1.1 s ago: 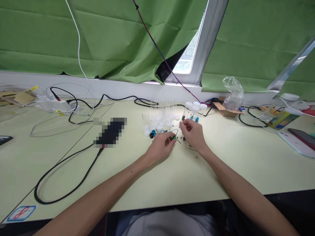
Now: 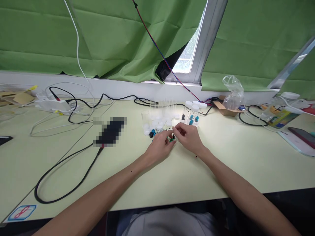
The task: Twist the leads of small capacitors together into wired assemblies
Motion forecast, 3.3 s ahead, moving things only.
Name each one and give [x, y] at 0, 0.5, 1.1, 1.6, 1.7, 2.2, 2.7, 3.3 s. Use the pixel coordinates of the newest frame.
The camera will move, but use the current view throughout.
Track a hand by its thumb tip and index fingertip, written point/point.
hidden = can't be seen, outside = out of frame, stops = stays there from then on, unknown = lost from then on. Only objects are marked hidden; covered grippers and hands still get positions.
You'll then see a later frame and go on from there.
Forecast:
left hand: [174, 141]/[177, 139] [171, 138]/[175, 132] [169, 134]/[171, 125] [171, 134]/[171, 125] [170, 134]/[171, 125] [170, 132]/[171, 124] [170, 128]/[166, 122] [170, 128]/[166, 121]
right hand: [174, 128]/[175, 134] [178, 124]/[179, 131] [174, 134]/[173, 135] [175, 138]/[173, 138] [175, 139]/[173, 138] [174, 138]/[174, 138] [171, 134]/[171, 135] [170, 134]/[171, 135]

